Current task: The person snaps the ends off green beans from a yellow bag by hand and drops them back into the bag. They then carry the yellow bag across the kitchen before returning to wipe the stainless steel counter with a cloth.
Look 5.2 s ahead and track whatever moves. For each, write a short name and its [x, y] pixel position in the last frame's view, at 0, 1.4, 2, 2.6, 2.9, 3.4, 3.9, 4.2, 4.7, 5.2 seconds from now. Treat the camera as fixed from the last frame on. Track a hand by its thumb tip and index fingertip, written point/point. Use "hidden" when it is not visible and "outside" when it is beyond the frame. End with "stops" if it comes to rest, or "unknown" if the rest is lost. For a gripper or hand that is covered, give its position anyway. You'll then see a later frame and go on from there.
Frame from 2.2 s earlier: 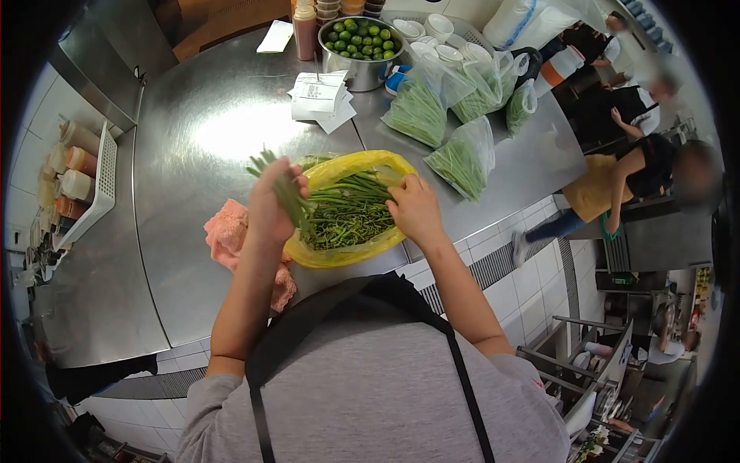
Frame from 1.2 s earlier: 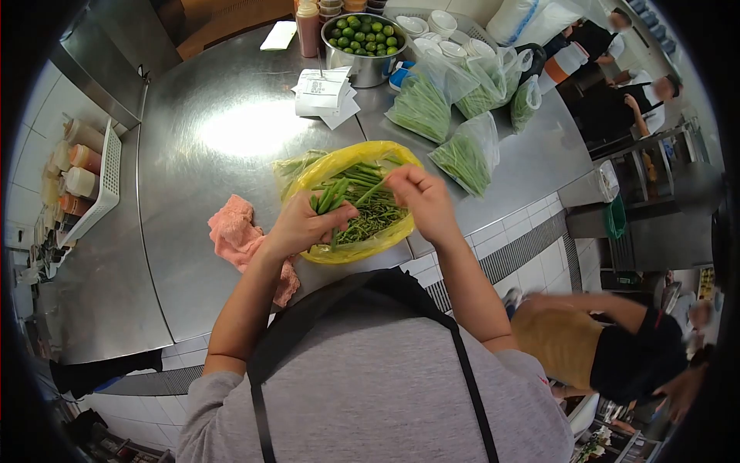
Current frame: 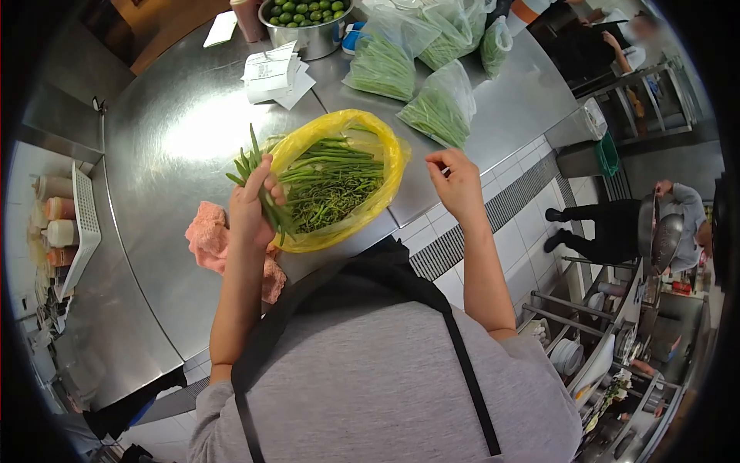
bunch of green beans: [261, 188] [322, 192] [320, 195] [275, 188] [275, 186] [275, 170] [278, 182] [307, 188] [313, 193] [261, 175]
left hand: [262, 160]/[271, 159] [333, 190]/[333, 175] [336, 197]/[331, 184] [265, 155]/[279, 176] [272, 151]/[288, 168] [305, 155]/[310, 154] [299, 175]/[299, 167] [317, 186]/[311, 173] [327, 193]/[316, 184] [284, 159]/[287, 159]
right hand: [432, 165]/[430, 160] [358, 188]/[357, 178] [346, 185]/[344, 187] [355, 164]/[352, 166] [373, 164]/[371, 157] [376, 165]/[376, 163] [364, 167]/[364, 162] [347, 179]/[345, 170] [343, 165]/[349, 165] [342, 166]/[340, 167]

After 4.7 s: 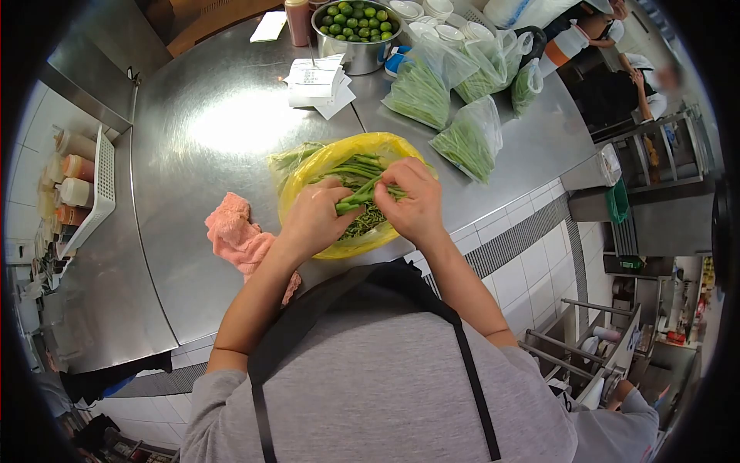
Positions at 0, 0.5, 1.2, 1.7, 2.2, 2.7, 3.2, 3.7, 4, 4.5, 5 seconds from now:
bunch of green beans: [346, 204] [302, 178] [318, 179] [359, 196] [308, 173] [316, 188] [347, 178] [462, 202] [533, 167] [534, 131] [590, 90]
clear plastic bag of green beans: [469, 140] [469, 140] [469, 140] [469, 140] [469, 140] [469, 140] [469, 140] [469, 140] [476, 150] [451, 149] [498, 104]
left hand: [359, 206]/[350, 196] [327, 166]/[329, 167] [342, 181]/[341, 179] [353, 203]/[362, 185] [321, 157]/[331, 158] [312, 157]/[324, 156] [351, 153]/[356, 144] [447, 225]/[447, 165] [516, 129]/[515, 113] [471, 104]/[466, 105] [523, 109]/[522, 83]
right hand: [381, 182]/[386, 182] [379, 183]/[376, 183] [398, 184]/[400, 182] [398, 196]/[403, 194] [368, 203]/[366, 194] [410, 167]/[406, 169] [415, 170]/[386, 157] [458, 181]/[438, 181] [525, 151]/[518, 149] [524, 135]/[528, 131] [578, 87]/[574, 79]

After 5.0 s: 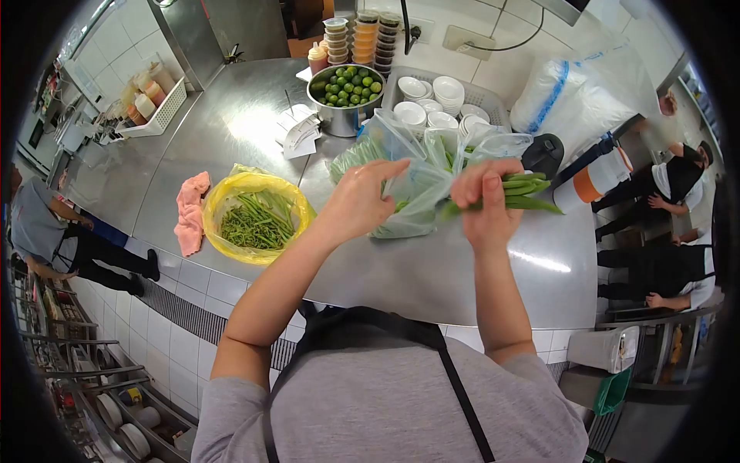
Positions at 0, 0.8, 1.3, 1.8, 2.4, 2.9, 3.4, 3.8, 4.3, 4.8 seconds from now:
yellow plastic bag of green beans: [257, 216] [257, 216] [257, 216] [256, 206] [233, 193] [252, 200] stops
clear plastic bag of green beans: [410, 199] [399, 190] [408, 183] stops
bunch of green beans: hidden hidden hidden hidden hidden hidden [238, 199] [226, 178] [224, 173] [200, 182]
left hand: [388, 200]/[408, 170] [382, 163]/[400, 135] [283, 195]/[279, 166] [244, 166]/[246, 164] [221, 163]/[226, 150] [235, 190]/[240, 182] [236, 204]/[239, 196] [216, 173]/[224, 171] [213, 166]/[220, 165] [202, 166]/[206, 164]
right hand: [471, 182]/[473, 171] [414, 180]/[423, 178] [320, 197]/[320, 188] [294, 184]/[294, 180] [271, 174]/[279, 160] [259, 210]/[260, 206] [246, 202]/[246, 200] [245, 197]/[248, 196] [236, 188]/[239, 188] [256, 205]/[257, 202]

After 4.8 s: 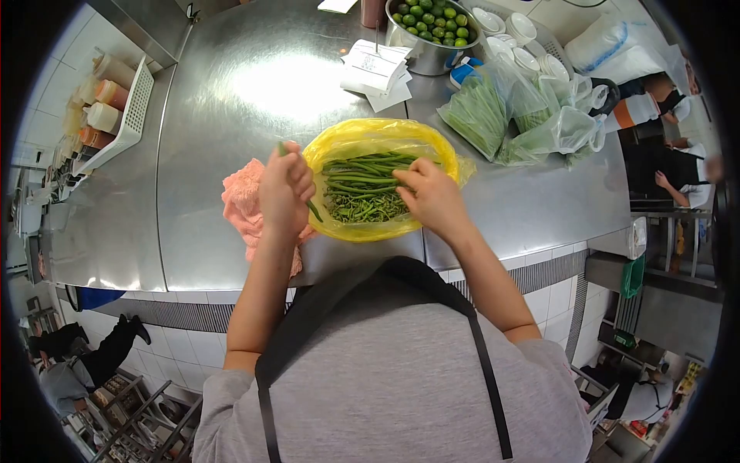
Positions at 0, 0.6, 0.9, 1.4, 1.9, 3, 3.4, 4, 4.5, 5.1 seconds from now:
bunch of green beans: [298, 182] [372, 186] [347, 172] [350, 167] [324, 163] [338, 165] [337, 153] [330, 170] [322, 166] [381, 174]
left hand: [290, 156]/[296, 150] [375, 189]/[377, 182] [348, 161]/[353, 163] [338, 152]/[354, 157] [310, 143]/[324, 148] [325, 137]/[340, 139] [338, 143]/[348, 144] [333, 158]/[344, 153] [320, 129]/[328, 137] [391, 182]/[384, 169]
right hand: [401, 187]/[398, 181] [403, 179]/[405, 178] [408, 162]/[402, 157] [404, 188]/[402, 193] [413, 182]/[416, 179] [384, 196]/[381, 195] [410, 171]/[413, 175] [384, 199]/[385, 198] [411, 167]/[411, 169] [424, 180]/[424, 172]

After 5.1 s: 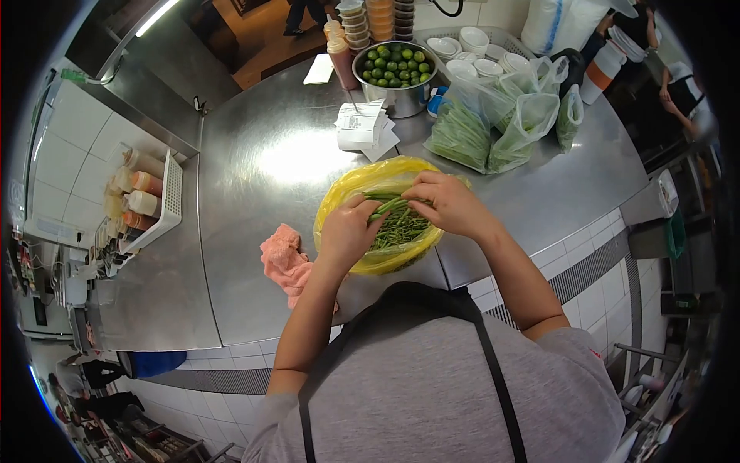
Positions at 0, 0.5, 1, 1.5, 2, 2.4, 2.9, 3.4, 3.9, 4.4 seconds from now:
bunch of green beans: [377, 211] [346, 203] [336, 214] [337, 220] [372, 215] [307, 204] [304, 222] [298, 232] [302, 238] [352, 214]
left hand: [387, 215]/[380, 207] [368, 203]/[368, 208] [353, 195]/[358, 195] [339, 205]/[348, 202] [384, 214]/[382, 202] [324, 189]/[327, 189] [308, 197]/[312, 190] [299, 212]/[305, 207] [296, 210]/[304, 213] [362, 214]/[356, 209]
right hand: [412, 206]/[411, 199] [401, 193]/[400, 192] [396, 201]/[392, 205] [401, 209]/[401, 206] [401, 206]/[400, 208] [388, 212]/[385, 195] [399, 184]/[395, 187] [387, 200]/[390, 199] [377, 215]/[384, 211] [396, 218]/[396, 211]

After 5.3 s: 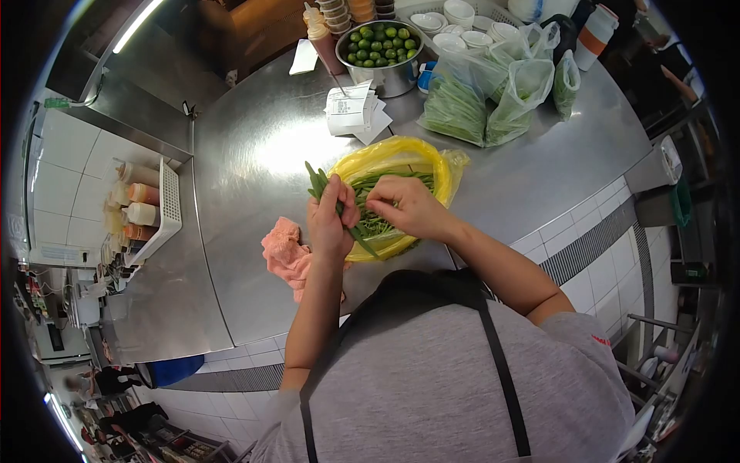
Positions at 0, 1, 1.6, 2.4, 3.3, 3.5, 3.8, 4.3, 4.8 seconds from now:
bunch of green beans: [335, 207] [362, 201] [361, 205] [291, 216] [362, 211] [360, 209] [365, 210] [323, 206] [335, 210]
left hand: [329, 176]/[339, 195] [370, 204]/[364, 197] [371, 205]/[364, 196] [283, 192]/[287, 192] [368, 219]/[364, 213] [366, 216]/[359, 211] [374, 216]/[366, 209] [324, 182]/[339, 188] [318, 186]/[332, 187]
right hand: [370, 210]/[370, 205] [397, 191]/[397, 184] [398, 192]/[395, 191] [400, 151]/[398, 155] [396, 211]/[391, 205] [415, 194]/[410, 187] [411, 199]/[410, 198] [386, 219]/[389, 207] [399, 194]/[396, 205]

